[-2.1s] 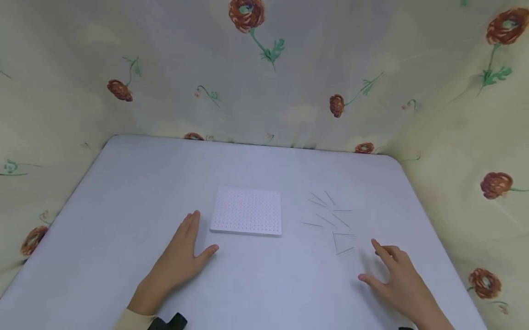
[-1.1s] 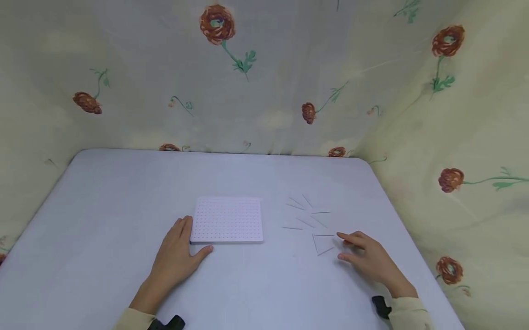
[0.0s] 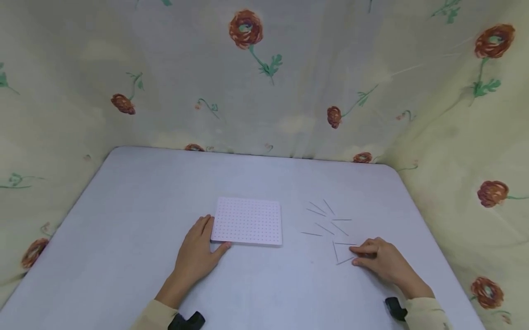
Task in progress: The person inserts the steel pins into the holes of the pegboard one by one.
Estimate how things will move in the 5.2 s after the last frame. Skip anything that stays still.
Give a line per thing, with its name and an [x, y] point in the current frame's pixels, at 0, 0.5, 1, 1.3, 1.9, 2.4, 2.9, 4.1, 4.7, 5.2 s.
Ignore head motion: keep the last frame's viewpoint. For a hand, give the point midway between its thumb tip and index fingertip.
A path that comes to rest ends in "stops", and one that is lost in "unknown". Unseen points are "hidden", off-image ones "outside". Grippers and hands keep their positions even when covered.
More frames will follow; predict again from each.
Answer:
thin steel pin: [345, 260] [345, 261] [344, 259] [344, 259] hidden hidden [340, 217] [246, 201] [221, 211] [216, 217]
right hand: [352, 250] [350, 250] [351, 252] [351, 251] [354, 237] [356, 222] [347, 205] [254, 194] [228, 203] [224, 210]

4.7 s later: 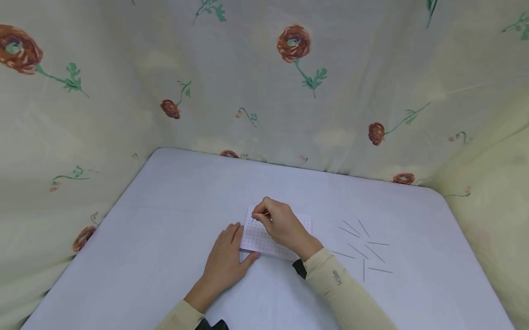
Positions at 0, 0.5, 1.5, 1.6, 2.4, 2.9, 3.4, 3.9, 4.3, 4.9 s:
thin steel pin: [253, 219] [247, 225] [245, 231] stops
right hand: [261, 213] [255, 218] [252, 225] [253, 224] [253, 226] [259, 224] [278, 225] [312, 231] [336, 239] [371, 251]

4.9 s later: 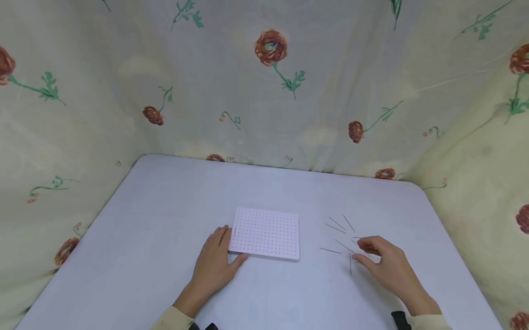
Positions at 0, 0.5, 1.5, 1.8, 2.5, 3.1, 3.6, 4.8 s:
right hand: [355, 245] [374, 253] [374, 257] [374, 257] [373, 259] [373, 259] [373, 262] [373, 252]

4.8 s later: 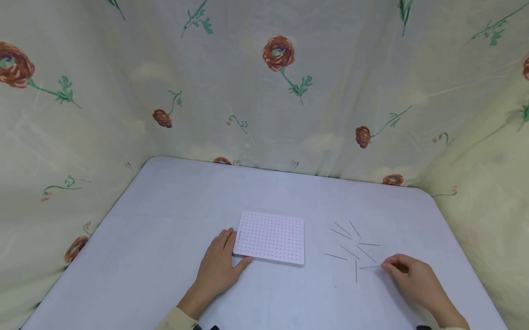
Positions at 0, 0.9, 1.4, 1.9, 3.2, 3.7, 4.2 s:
thin steel pin: [371, 267] [377, 262] [363, 250] [331, 234] [254, 231] [245, 234] [243, 236]
right hand: [380, 259] [385, 248] [371, 238] [340, 225] [262, 224] [252, 228] [251, 229]

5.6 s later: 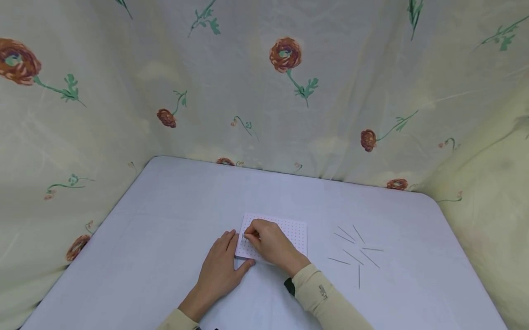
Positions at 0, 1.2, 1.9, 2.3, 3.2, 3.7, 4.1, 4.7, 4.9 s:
right hand: [252, 232] [332, 231] [378, 249] [389, 254] [385, 258] [379, 260] [376, 260] stops

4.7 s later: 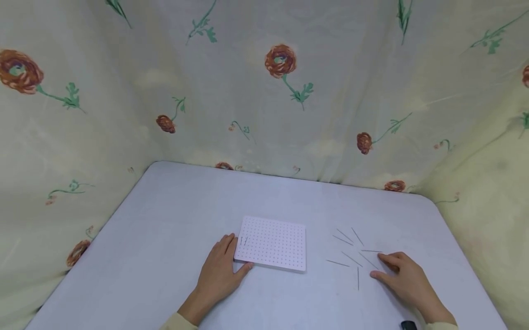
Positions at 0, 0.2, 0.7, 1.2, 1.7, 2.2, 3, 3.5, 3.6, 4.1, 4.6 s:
thin steel pin: [369, 260] [369, 260] [369, 260] [368, 259] [367, 261] [368, 261] [379, 254] [380, 251] [374, 250] [371, 251] [369, 247]
right hand: [372, 259] [372, 259] [371, 260] [371, 261] [372, 259] [373, 257] [379, 248] [380, 248] [379, 248] [381, 241] [379, 236]

